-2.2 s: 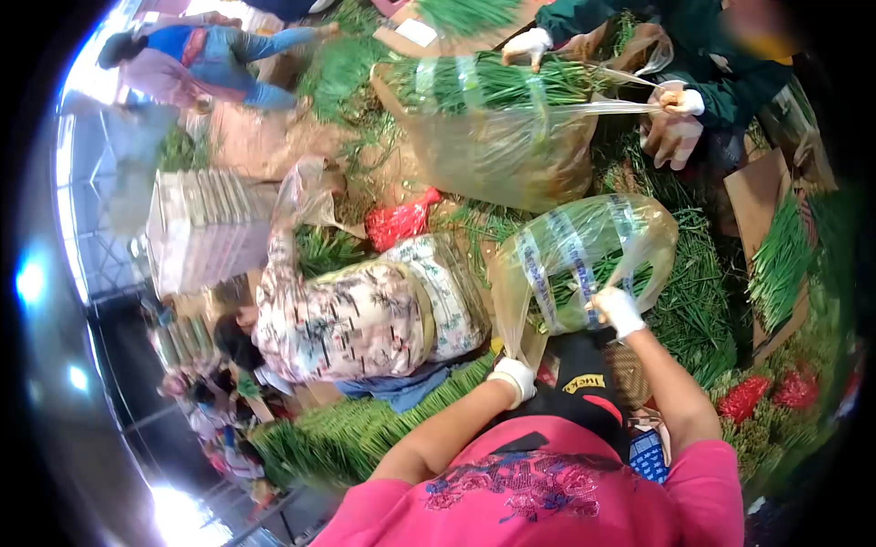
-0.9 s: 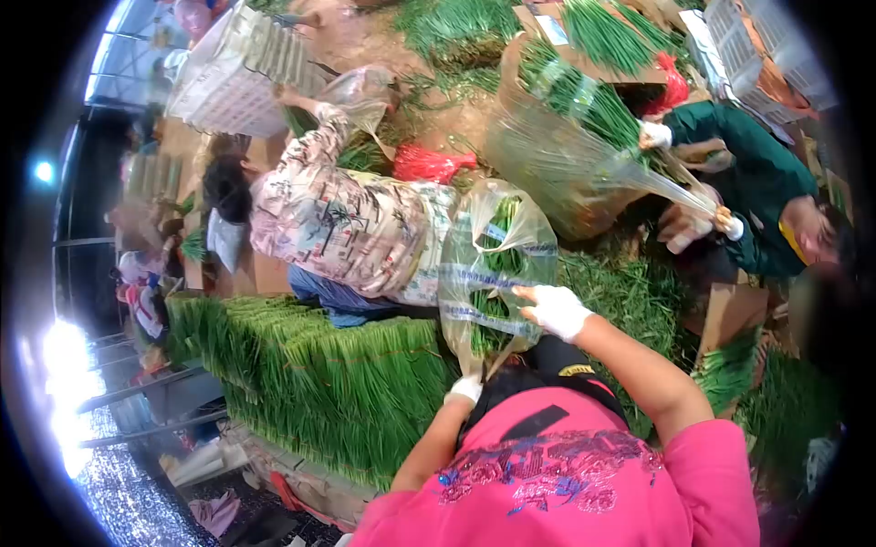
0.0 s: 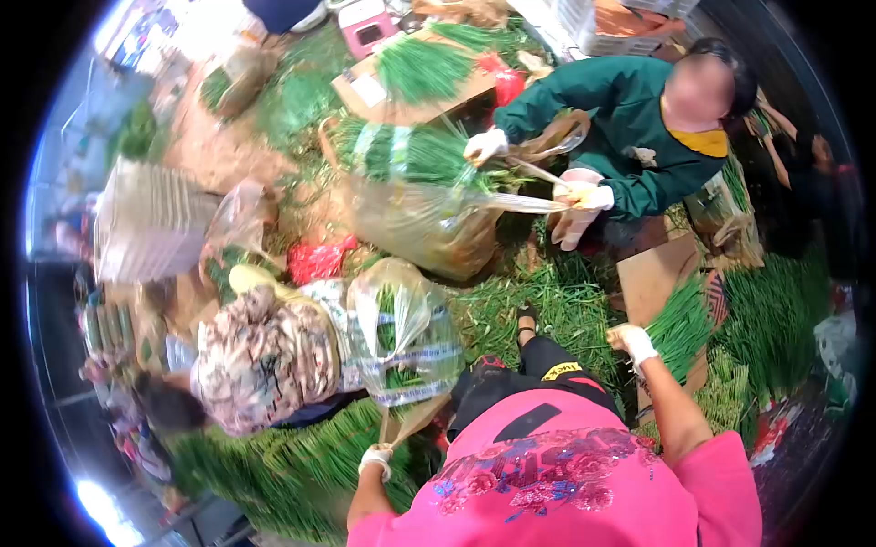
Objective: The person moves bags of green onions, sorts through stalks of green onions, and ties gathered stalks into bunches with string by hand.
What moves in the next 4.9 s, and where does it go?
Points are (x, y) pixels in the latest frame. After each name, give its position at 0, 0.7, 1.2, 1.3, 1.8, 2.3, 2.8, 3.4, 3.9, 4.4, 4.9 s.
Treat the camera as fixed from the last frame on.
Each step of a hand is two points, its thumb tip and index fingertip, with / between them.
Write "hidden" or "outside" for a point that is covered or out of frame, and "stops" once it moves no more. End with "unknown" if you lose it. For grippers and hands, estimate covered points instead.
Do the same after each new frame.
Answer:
plastic bag of green onions with blue-printed tape: (404, 332) (391, 315) stops
large taped plastic bag of green onions: (418, 194) (418, 194) (416, 188) (416, 185) (416, 188) (404, 190) (428, 216) (449, 239) (438, 258) (432, 256) (458, 263)
left hand: (390, 450)/(386, 446) (343, 162)/(316, 151) (333, 145)/(331, 145) (329, 139)/(322, 137) (339, 132)/(336, 136) (346, 150)/(343, 160) (365, 196)/(366, 200) (405, 207)/(387, 205) (399, 245)/(385, 214) (467, 293)/(473, 262) (459, 307)/(474, 269)
right hand: (615, 334)/(609, 337) (555, 212)/(558, 220) (560, 184)/(548, 182) (557, 185)/(544, 183) (544, 207)/(530, 214) (513, 210)/(503, 220) (567, 306)/(564, 318) (576, 324)/(573, 335) (513, 367)/(511, 367) (537, 358)/(533, 347) (603, 358)/(602, 356)

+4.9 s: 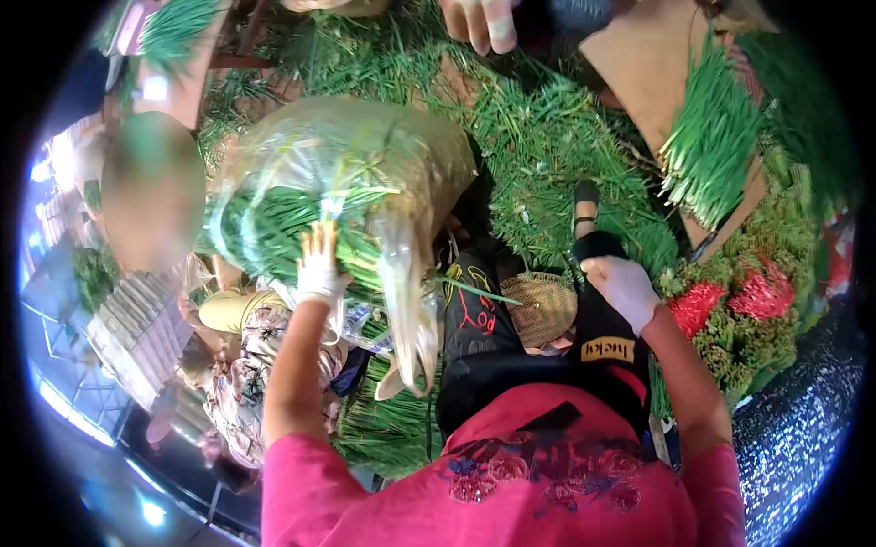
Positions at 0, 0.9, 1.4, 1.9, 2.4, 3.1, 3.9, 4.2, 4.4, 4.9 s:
large taped plastic bag of green onions: (335, 198) (357, 203) (348, 210) stops
thin plastic bag with yellow label: outside outside outside outside outside outside outside (449, 101) (463, 102) (490, 133)
handful of untrimmed green onions: hidden hidden hidden hidden hidden hidden (542, 174) (571, 196) (578, 200) (572, 214)
left hand: (347, 277)/(332, 221) (333, 260)/(322, 223) (412, 329)/(420, 306) (519, 333)/(528, 312) (493, 342)/(495, 326) (540, 339)/(541, 324) (522, 156)/(523, 138) (511, 163)/(510, 153) (508, 184)/(504, 179) (505, 204)/(499, 182)
right hand: (592, 276)/(590, 269) (569, 212)/(572, 200) (659, 293)/(659, 280) (659, 341)/(656, 327) (629, 306)/(623, 294) (634, 281)/(629, 275) (595, 186)/(590, 187) (611, 144)/(597, 138) (583, 145)/(565, 144) (579, 168)/(567, 167)

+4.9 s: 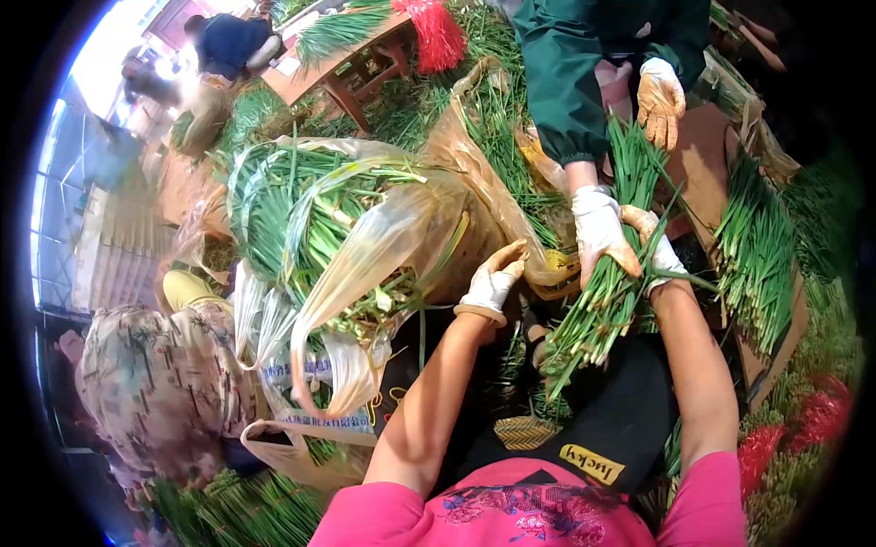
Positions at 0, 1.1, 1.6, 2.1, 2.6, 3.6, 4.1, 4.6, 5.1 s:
handful of untrimmed green onions: (613, 267) (596, 255) (455, 334) (455, 392) (494, 359) (576, 315) (576, 315) (576, 315) hidden
left hand: (525, 266)/(524, 246) (477, 487)/(512, 435) (447, 503)/(488, 469) (421, 514)/(464, 479) (506, 484)/(520, 454) (544, 341)/(550, 325) (553, 312)/(554, 308) (588, 270)/(575, 260) (585, 260)/(584, 258)
right hand: (624, 208)/(609, 212) (577, 353)/(587, 329) (503, 540)/(475, 543) (557, 472)/(550, 462) (726, 372)/(716, 349) (726, 372)/(716, 358) (591, 363)/(589, 366) (620, 275)/(619, 274) (624, 269)/(619, 276)

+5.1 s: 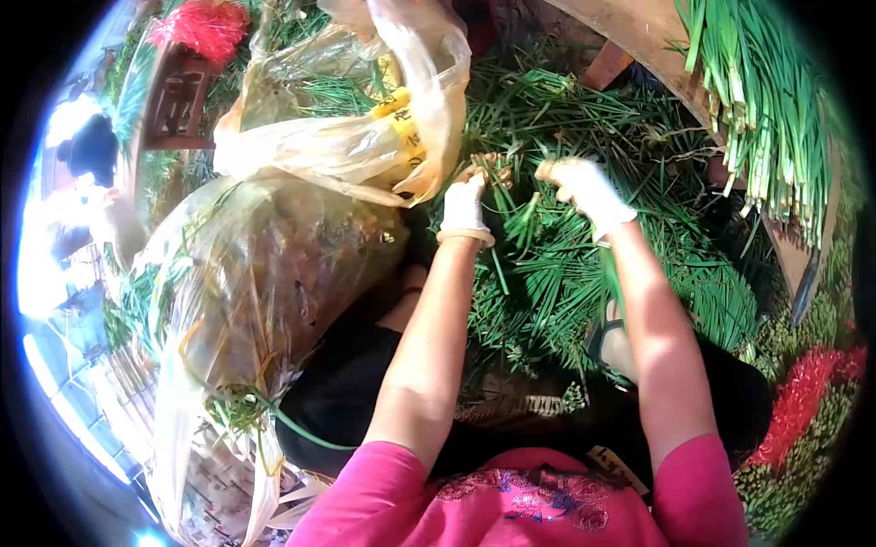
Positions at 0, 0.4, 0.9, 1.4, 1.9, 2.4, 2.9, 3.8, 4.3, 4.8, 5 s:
bunch of sorted green onions: (582, 226) (579, 243) (572, 298) (649, 262) (600, 256) (598, 271) (613, 271) (588, 269) (595, 299) (587, 441) (569, 488)
left hand: (484, 171)/(486, 164) (499, 203)/(498, 187) (553, 241)/(536, 198) (474, 190)/(461, 175) (494, 179)/(484, 180) (479, 198)/(479, 186) (490, 181)/(484, 184) (532, 199)/(519, 185) (523, 223)/(519, 219) (507, 427)/(512, 405) (516, 475)/(526, 428)
right hand: (543, 166)/(542, 176) (597, 170)/(584, 177) (549, 245)/(545, 229) (644, 190)/(644, 199) (578, 177)/(583, 185) (599, 190)/(595, 179) (618, 199)/(612, 194) (582, 197)/(582, 199) (604, 190)/(597, 185) (596, 425)/(614, 360) (583, 508)/(565, 495)

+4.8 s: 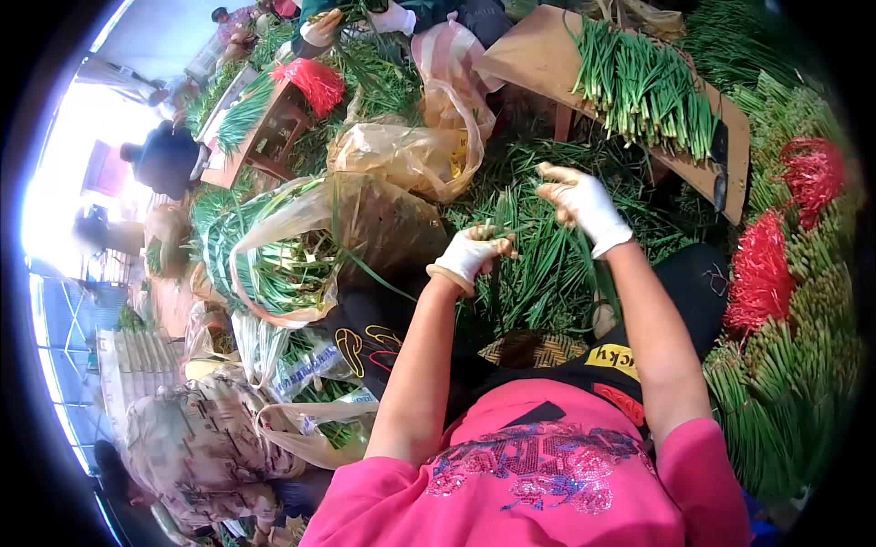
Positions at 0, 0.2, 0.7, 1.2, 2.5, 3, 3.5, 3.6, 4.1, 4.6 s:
bunch of sorted green onions: (558, 246) (550, 254) (537, 262) (581, 219) (521, 195) (479, 233) (470, 229) (482, 217) (604, 181) (537, 245)
left hand: (507, 240)/(509, 234) (514, 252)/(514, 219) (523, 243)/(526, 220) (515, 225)/(472, 175) (521, 252)/(525, 242) (478, 286)/(488, 280) (468, 285)/(478, 275) (483, 278)/(492, 266) (469, 266)/(471, 248) (541, 282)/(555, 262)
right hand: (544, 194)/(546, 175) (536, 184)/(530, 193) (524, 202)/(520, 200) (597, 136)/(585, 146) (534, 215)/(537, 221) (598, 211)/(602, 179) (602, 183)/(599, 159) (593, 215)/(593, 175) (645, 113)/(633, 120) (651, 118)/(636, 111)

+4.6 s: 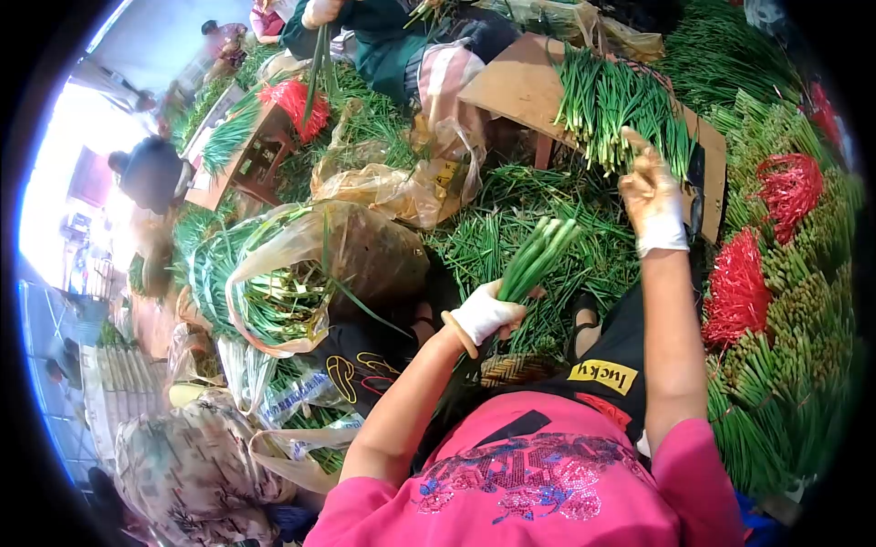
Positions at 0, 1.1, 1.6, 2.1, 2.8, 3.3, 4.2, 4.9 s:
bunch of sorted green onions: (523, 276) (532, 243) (528, 255) (489, 254) (529, 251) (660, 53) (593, 103) (592, 97)
left hand: (528, 312)/(540, 292) (544, 282)/(537, 253) (527, 281)/(515, 248) (507, 278)/(505, 258) (529, 281)/(541, 268) (522, 305)/(525, 299) (578, 163)/(587, 171) (594, 157)/(595, 165)
right hand: (632, 155)/(618, 148) (555, 233)/(555, 240) (533, 254)/(526, 243) (608, 193)/(606, 179) (550, 244)/(536, 219) outside (596, 135)/(583, 106) (604, 126)/(608, 126)

